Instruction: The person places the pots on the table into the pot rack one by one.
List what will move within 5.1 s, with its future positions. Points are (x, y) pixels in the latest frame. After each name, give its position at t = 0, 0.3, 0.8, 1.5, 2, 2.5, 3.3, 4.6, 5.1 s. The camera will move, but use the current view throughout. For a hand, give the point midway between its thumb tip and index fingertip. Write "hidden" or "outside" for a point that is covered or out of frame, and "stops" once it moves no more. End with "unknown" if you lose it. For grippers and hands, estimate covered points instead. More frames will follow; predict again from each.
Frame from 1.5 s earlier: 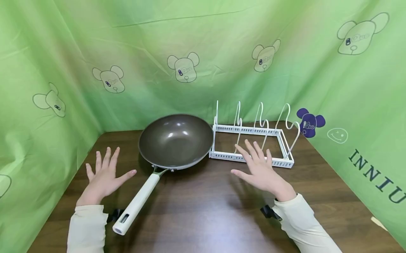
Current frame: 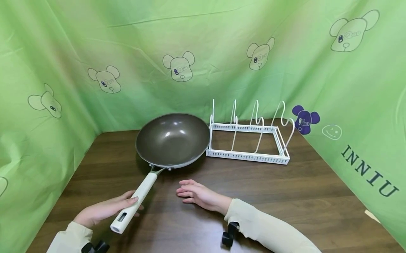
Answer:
white frying pan with dark interior: (173, 141) (173, 141) (173, 141) (173, 141) (173, 141) (174, 141) (174, 140) (164, 122) (161, 114)
left hand: (149, 196) (154, 201) (159, 203) (157, 201) (158, 202) (159, 199) (171, 197) (189, 204) (198, 206)
right hand: (191, 186) (183, 184) (171, 181) (162, 179) (164, 179) (166, 176) (172, 177) (177, 175) (178, 175)

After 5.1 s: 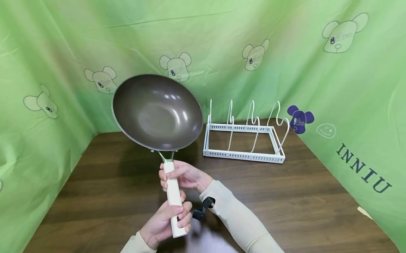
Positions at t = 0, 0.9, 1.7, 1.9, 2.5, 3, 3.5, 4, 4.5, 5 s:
white frying pan with dark interior: (157, 114) (156, 106) (164, 96) (167, 92) (172, 83) (180, 78) (188, 76) (194, 76) (202, 77) (211, 78)
left hand: (194, 205) (193, 204) (204, 200) (205, 199) (208, 201) (210, 201) (213, 199) (219, 198) (226, 198) (232, 196)
right hand: (174, 174) (180, 172) (187, 164) (188, 160) (189, 159) (194, 159) (198, 155) (202, 153) (210, 151) (216, 150)

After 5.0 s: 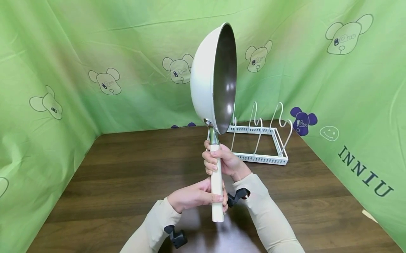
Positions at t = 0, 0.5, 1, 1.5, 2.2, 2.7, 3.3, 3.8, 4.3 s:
white frying pan with dark interior: (214, 80) (218, 82) (215, 83) (216, 87) (226, 99) (228, 107) (226, 113) stops
left hand: (235, 197) (241, 196) (246, 200) (255, 207) (258, 202) (255, 201) (251, 203) stops
right hand: (220, 152) (225, 152) (228, 155) (234, 159) (240, 159) (239, 161) (237, 163) stops

